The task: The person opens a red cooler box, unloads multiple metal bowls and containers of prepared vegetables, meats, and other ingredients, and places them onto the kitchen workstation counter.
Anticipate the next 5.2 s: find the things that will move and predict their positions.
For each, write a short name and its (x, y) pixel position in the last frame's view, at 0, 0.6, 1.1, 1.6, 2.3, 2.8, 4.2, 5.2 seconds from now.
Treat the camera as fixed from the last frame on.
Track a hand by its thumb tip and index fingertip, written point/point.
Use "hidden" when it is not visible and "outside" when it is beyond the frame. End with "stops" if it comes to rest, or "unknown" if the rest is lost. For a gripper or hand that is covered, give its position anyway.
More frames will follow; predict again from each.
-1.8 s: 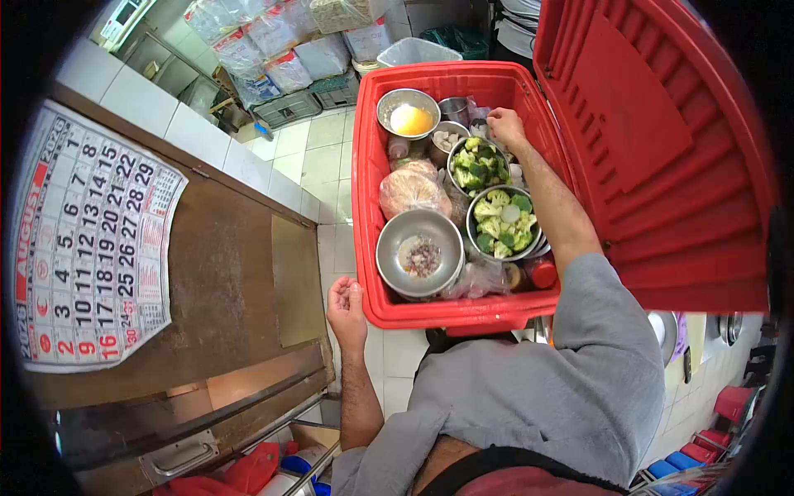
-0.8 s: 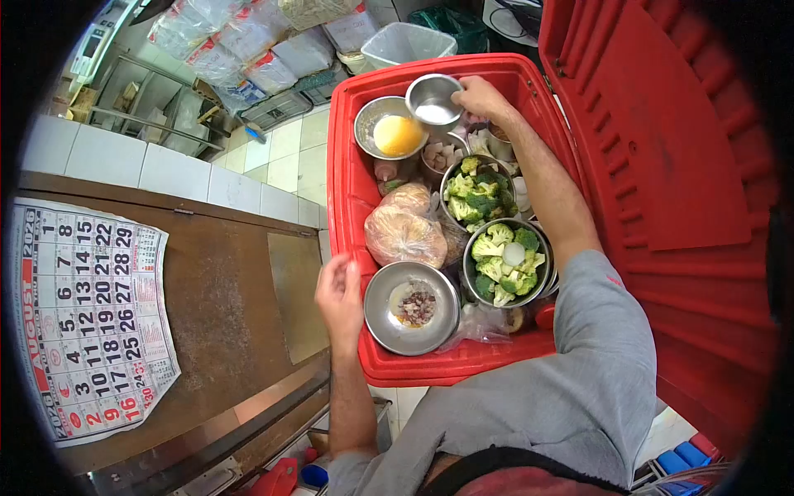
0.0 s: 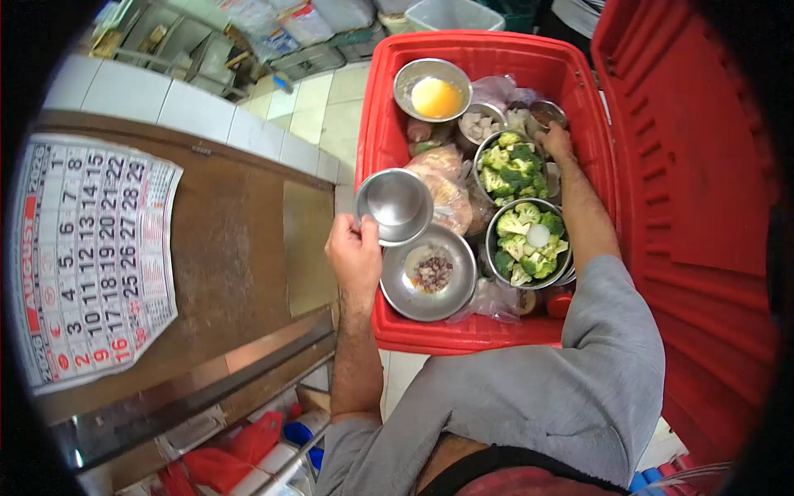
empty-looking steel cup: (395, 207) (397, 293) (501, 483) outside (703, 476) hidden outside hidden
steel cup of orange-brown shreds: (546, 119) (560, 153) (576, 479) (671, 479) (763, 328) (759, 280) hidden hidden
left hand: (366, 216)/(360, 230) (372, 262)/(364, 275) (471, 411)/(454, 415) (623, 482)/(613, 485) (680, 432)/(672, 436) (707, 392)/(701, 397) (479, 479)/(480, 474) (389, 213)/(390, 212)
right hand: (539, 134)/(548, 124) (555, 175)/(568, 162) (562, 490)/(579, 482) (658, 494)/(665, 491) (758, 337)/(760, 335) (754, 287)/(755, 283) unknown

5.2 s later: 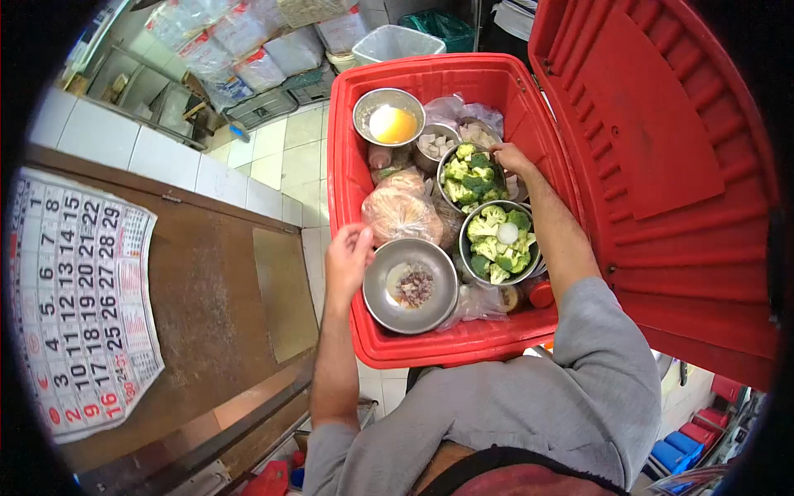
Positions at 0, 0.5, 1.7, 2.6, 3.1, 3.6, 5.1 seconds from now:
steel bowl of broccoli: (471, 177) (473, 179) (448, 175) (450, 176) (451, 174) (454, 176) (459, 180)
steel bowl of chopped cabbage: (479, 134) (479, 134) (487, 140) (489, 136) (486, 117) (489, 121) outside
steel bowl of beaten egg: (388, 118) (388, 118) (388, 118) (388, 118) (388, 118) (388, 118) (575, 404)
left hand: (368, 230)/(368, 231) (439, 177)/(435, 184) (410, 185)/(413, 190) (415, 186)/(414, 193) (417, 183)/(415, 188) (410, 159)/(407, 170) (551, 408)/(545, 410)
right hand: (498, 154)/(487, 148) (498, 164)/(487, 152) (509, 164)/(509, 164) (509, 149)/(508, 147) (506, 134)/(511, 128) (510, 138)/(515, 131) outside

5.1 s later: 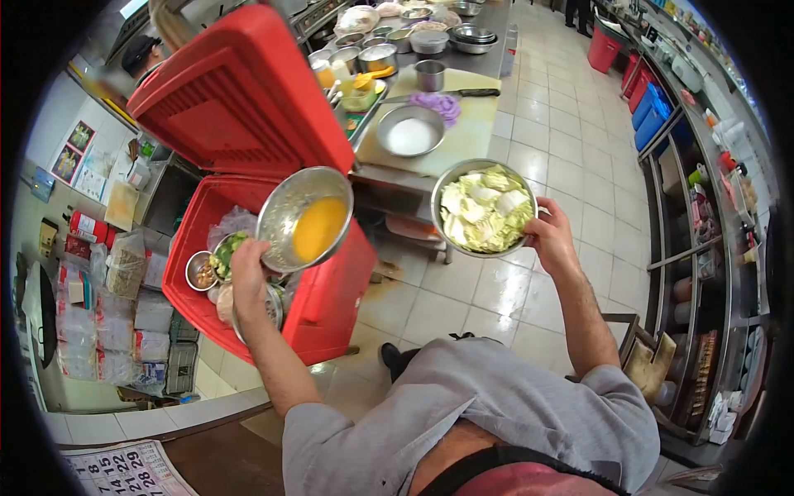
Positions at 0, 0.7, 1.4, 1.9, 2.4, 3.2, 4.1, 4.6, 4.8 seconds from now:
steel bowl of broccoli: (227, 254) (227, 254) (227, 254) (227, 254) (227, 254) (227, 254) (227, 254) (225, 255) (205, 250)
steel bowl of chopped cabbage: (484, 208) (570, 81) (440, 17) (380, 40) stops
steel bowl of beaten egg: (305, 219) (480, 67) (470, 69) stops
left hand: (261, 241)/(262, 246) (458, 62)/(450, 61) (469, 73)/(457, 76) (467, 68)/(452, 75) (484, 73)/(465, 77) (437, 305)/(426, 312) (230, 356)/(229, 359) (206, 317)/(205, 319) (202, 302)/(202, 304)
right hand: (529, 225)/(529, 203) (597, 101)/(597, 93) (456, 19)/(452, 16) (392, 37)/(389, 35) (396, 10)/(393, 7) (267, 165)/(258, 170) (232, 231)/(231, 235) (233, 233)/(231, 231) (218, 228)/(217, 225)

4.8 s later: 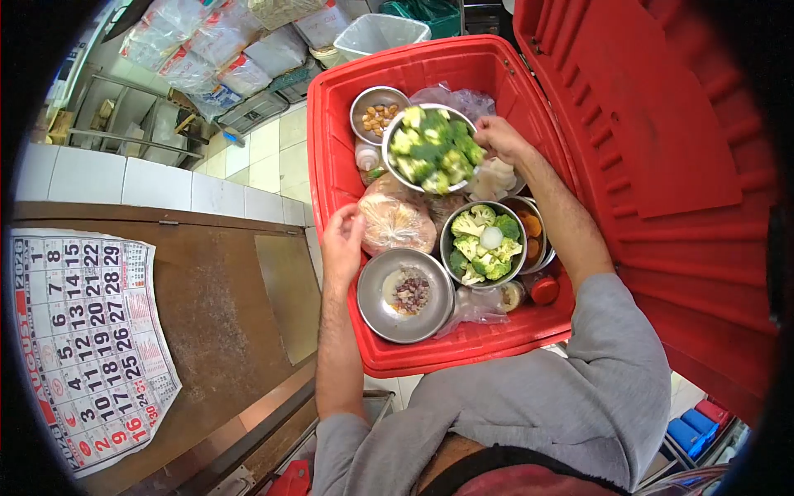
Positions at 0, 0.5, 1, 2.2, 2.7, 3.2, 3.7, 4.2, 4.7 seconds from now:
steel bowl of broccoli: (432, 149) (403, 144) (386, 171) (386, 170) (384, 166) (377, 185) (501, 377) (626, 396) (692, 386)
steel bowl of white radish slices: (495, 179) (495, 179) (491, 180) (493, 156) (486, 132) (569, 396) (658, 453) (723, 393) (757, 294)
left hand: (361, 217)/(357, 209) (370, 175)/(373, 175) (355, 203)/(358, 206) (358, 203)/(356, 205) (357, 199)/(356, 203) (341, 223)/(350, 217) (459, 427)/(467, 416) (608, 436)/(614, 423) (684, 421)/(686, 415)
right hand: (473, 139)/(477, 134) (443, 136)/(447, 132) (492, 153)/(490, 151) (499, 126)/(492, 124) (505, 108)/(495, 97) (608, 383)/(614, 362) (667, 461)/(674, 452) (724, 404)/(728, 397) (757, 308)/(758, 302)

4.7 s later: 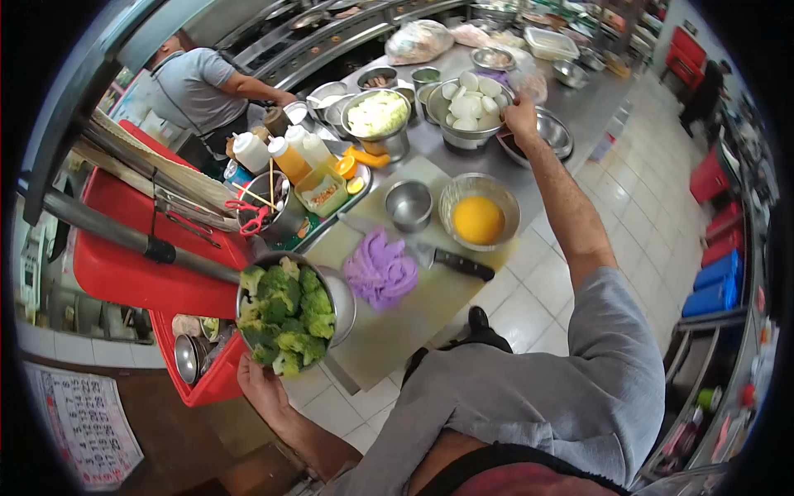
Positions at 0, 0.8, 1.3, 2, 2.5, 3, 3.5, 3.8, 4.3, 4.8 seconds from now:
steel bowl of broccoli: (287, 314) (355, 191) (339, 197) (357, 197) stops
steel bowl of white radish slices: (470, 105) (433, 82) stops
steel cup of small white eggs in water: hidden hidden hidden hidden hidden hidden (261, 274) (260, 274) (228, 255) (165, 282)
left hand: (257, 353)/(262, 347) (333, 218)/(335, 217) (335, 219)/(338, 220) (349, 244)/(348, 247) (237, 433)/(236, 426) (192, 415)/(191, 415) (167, 383)/(166, 386) stops
right hand: (506, 112)/(507, 105) (456, 80)/(459, 80) (443, 119)/(437, 116) (407, 176)/(402, 171) (213, 375)/(208, 368) (174, 279)/(174, 277) (238, 265)/(239, 265) (232, 265)/(233, 269) (203, 249)/(203, 249) (151, 290)/(151, 279)

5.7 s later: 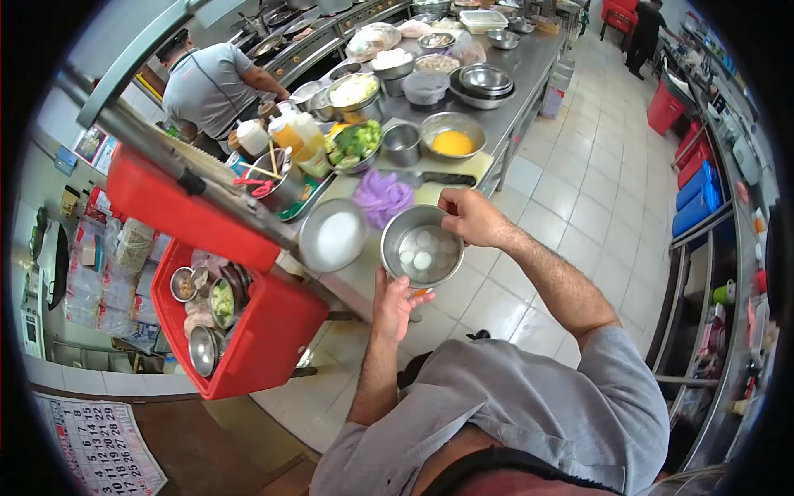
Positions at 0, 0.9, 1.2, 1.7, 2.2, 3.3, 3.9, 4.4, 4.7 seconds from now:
steel bowl of white radish slices: (392, 62) (392, 62) (390, 64) (405, 19) (422, 22) (355, 51) stops
steel cup of small white eggs in water: (422, 246) (390, 89) (388, 67) (370, 34) (366, 53) hidden hidden hidden hidden
left hand: (403, 278)/(398, 255) (387, 100)/(388, 105) (391, 71)/(387, 81) (369, 34)/(365, 41) (362, 49)/(360, 55) (412, 96)/(391, 111) (474, 358)/(450, 377) (381, 439)/(373, 446) (311, 444)/(309, 446)
right hand: (446, 219)/(448, 215) (415, 52)/(421, 58) (407, 64)/(407, 68) (426, 19)/(422, 21) (439, 23)/(437, 25) (369, 48)/(372, 54) (385, 26)/(379, 28) (277, 213)/(257, 225) (195, 347)/(192, 379)

